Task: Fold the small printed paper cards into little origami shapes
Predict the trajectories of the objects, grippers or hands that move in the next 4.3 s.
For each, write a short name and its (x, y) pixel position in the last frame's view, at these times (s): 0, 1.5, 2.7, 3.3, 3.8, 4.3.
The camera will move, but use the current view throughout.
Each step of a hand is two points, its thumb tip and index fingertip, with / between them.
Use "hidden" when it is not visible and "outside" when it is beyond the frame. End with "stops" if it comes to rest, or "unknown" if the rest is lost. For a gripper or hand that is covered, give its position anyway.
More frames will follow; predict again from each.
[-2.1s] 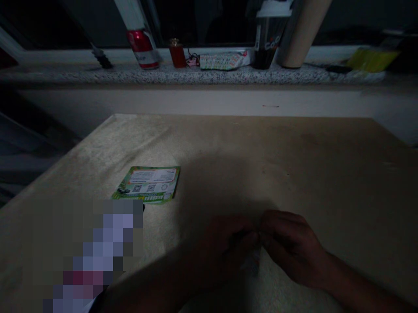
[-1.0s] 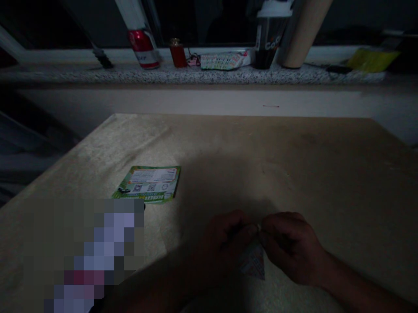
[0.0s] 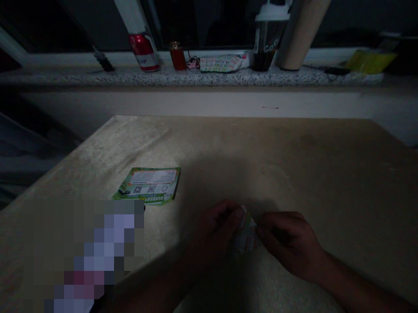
small folded green and white printed paper: (246, 232) (259, 224) (266, 222) (268, 230) stops
left hand: (246, 209)/(244, 219) (241, 212)/(240, 227) (250, 230)/(247, 238) (249, 224)/(249, 237) (246, 227)/(246, 240) (245, 227)/(245, 232)
right hand: (258, 227)/(274, 246) (260, 226)/(257, 229) (254, 228)/(257, 234) (255, 234)/(259, 243) (254, 232)/(259, 241) (251, 232)/(252, 236)

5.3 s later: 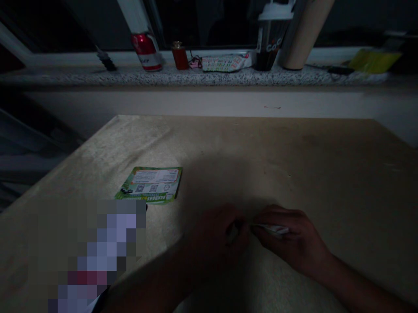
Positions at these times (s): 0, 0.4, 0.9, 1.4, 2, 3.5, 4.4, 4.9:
small folded green and white printed paper: (269, 229) (268, 229) (266, 231) (266, 231) (252, 201) (249, 217) (265, 227) (271, 244)
left hand: (244, 228)/(243, 233) (246, 229)/(246, 233) (245, 227)/(244, 234) (246, 230)/(244, 235) (231, 204)/(229, 210) (240, 230)/(242, 216) (247, 240)/(252, 224) (260, 232)/(262, 223)
right hand: (253, 230)/(255, 240) (253, 231)/(251, 237) (252, 232)/(251, 239) (252, 234)/(252, 242) (268, 216)/(266, 198) (259, 224)/(256, 202) (269, 224)/(257, 218) (262, 231)/(261, 217)

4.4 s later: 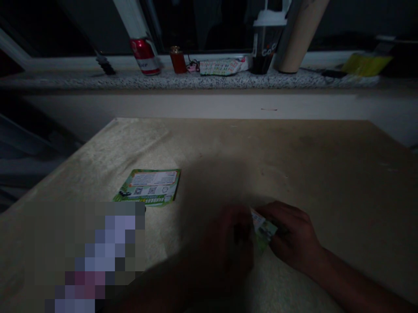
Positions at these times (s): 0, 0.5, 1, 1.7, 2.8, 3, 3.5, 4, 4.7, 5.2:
small folded green and white printed paper: (262, 228) (268, 244) (270, 248) (252, 208) (253, 234) (253, 233) (251, 225) (251, 224) (251, 225) (252, 232)
left hand: (245, 241)/(250, 224) (257, 232)/(260, 223) (261, 238)/(258, 232) (240, 207)/(240, 204) (240, 252)/(256, 248) (240, 249)/(254, 246) (238, 244)/(251, 239) (241, 235)/(243, 234) (240, 233)/(243, 233) (242, 247)/(250, 245)
right hand: (266, 224)/(255, 219) (260, 232)/(258, 218) (252, 237)/(256, 214) (260, 225)/(253, 218) (267, 252)/(257, 247) (267, 250)/(257, 247) (264, 242)/(257, 243) (264, 233)/(261, 237) (265, 233)/(260, 237) (261, 242)/(263, 243)

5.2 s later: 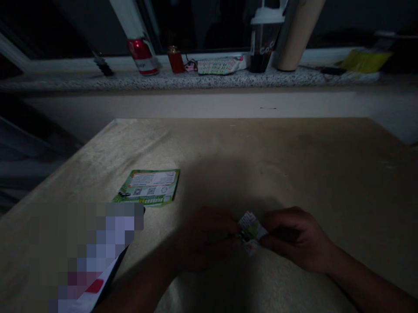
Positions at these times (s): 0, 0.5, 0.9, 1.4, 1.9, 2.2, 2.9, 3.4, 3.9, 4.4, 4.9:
small folded green and white printed paper: (251, 231) (251, 226) (250, 214) (250, 208) (250, 208) (246, 215) (247, 222) (246, 225) (248, 216) (246, 210) (245, 213)
left hand: (241, 247)/(248, 244) (241, 233)/(240, 238) (239, 229)/(248, 219) (239, 218)/(239, 206) (240, 217)/(237, 210) (248, 229)/(245, 211) (245, 223)/(243, 225) (254, 230)/(252, 231) (245, 219)/(244, 222) (244, 211)/(243, 216) (245, 213)/(245, 213)
right hand: (260, 241)/(262, 242) (262, 236)/(262, 240) (262, 222)/(263, 223) (263, 216)/(265, 209) (263, 215)/(263, 206) (257, 223)/(256, 213) (254, 230)/(253, 226) (254, 225)/(253, 230) (261, 212)/(262, 219) (260, 213)/(260, 220) (257, 217)/(259, 224)

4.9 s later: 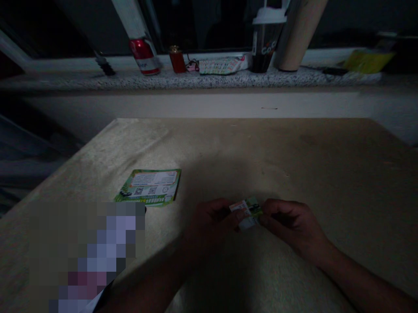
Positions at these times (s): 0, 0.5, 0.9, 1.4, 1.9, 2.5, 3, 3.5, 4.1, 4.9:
small folded green and white printed paper: (246, 213) (246, 215) (246, 217) (249, 222) (247, 233) (248, 241) (248, 250) (247, 249) (242, 237) (245, 229)
left hand: (246, 213)/(246, 214) (245, 216)/(241, 224) (246, 222)/(244, 217) (249, 230)/(249, 226) (246, 225)/(248, 235) (248, 229)/(251, 231) (250, 236)/(249, 237) (252, 234)/(249, 236) (247, 228)/(243, 225) (242, 217)/(240, 214)
right hand: (259, 218)/(260, 224) (259, 220)/(262, 227) (262, 222)/(263, 228) (263, 224)/(260, 223) (262, 226)/(258, 226) (262, 232)/(258, 233) (263, 240)/(260, 246) (260, 237)/(256, 246) (258, 233)/(251, 235) (259, 223)/(257, 230)

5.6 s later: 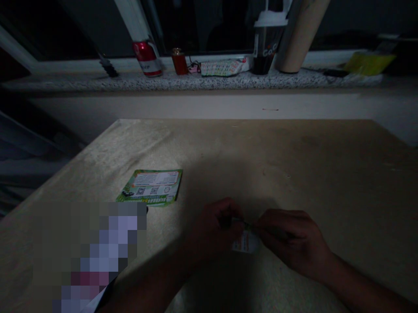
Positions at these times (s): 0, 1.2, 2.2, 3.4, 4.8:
small folded green and white printed paper: (244, 237) (241, 219) (239, 199) (245, 202) (250, 202)
left hand: (242, 227)/(240, 224) (244, 217)/(243, 216) (244, 200)/(240, 194) (248, 201)/(240, 192) (250, 207)/(237, 191)
right hand: (258, 232)/(254, 236) (252, 217)/(249, 221) (250, 198)/(248, 201) (253, 201)/(254, 205) (254, 200)/(254, 207)

